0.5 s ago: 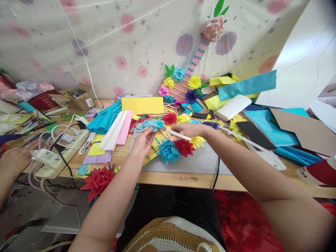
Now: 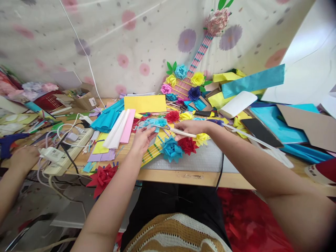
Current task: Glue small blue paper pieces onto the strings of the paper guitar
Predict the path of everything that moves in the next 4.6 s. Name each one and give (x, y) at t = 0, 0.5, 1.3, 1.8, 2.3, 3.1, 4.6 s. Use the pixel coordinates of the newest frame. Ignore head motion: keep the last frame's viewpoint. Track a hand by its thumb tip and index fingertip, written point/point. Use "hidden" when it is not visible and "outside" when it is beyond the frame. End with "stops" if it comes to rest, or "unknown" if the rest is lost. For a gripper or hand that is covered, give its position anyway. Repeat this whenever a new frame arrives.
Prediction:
white-handled scissors: (175, 130) (175, 130) (169, 128) (168, 130) (168, 129) (168, 129) (154, 121)
left hand: (154, 128)/(147, 128) (154, 130)/(145, 127) (151, 129)/(141, 125) (154, 129)/(144, 124) (154, 129)/(143, 123) (154, 129)/(143, 124) (154, 124)/(151, 127)
right hand: (175, 141)/(180, 135) (176, 141)/(180, 135) (170, 137)/(171, 131) (170, 141)/(172, 133) (170, 141)/(174, 132) (170, 138)/(175, 131) (159, 127)/(159, 122)

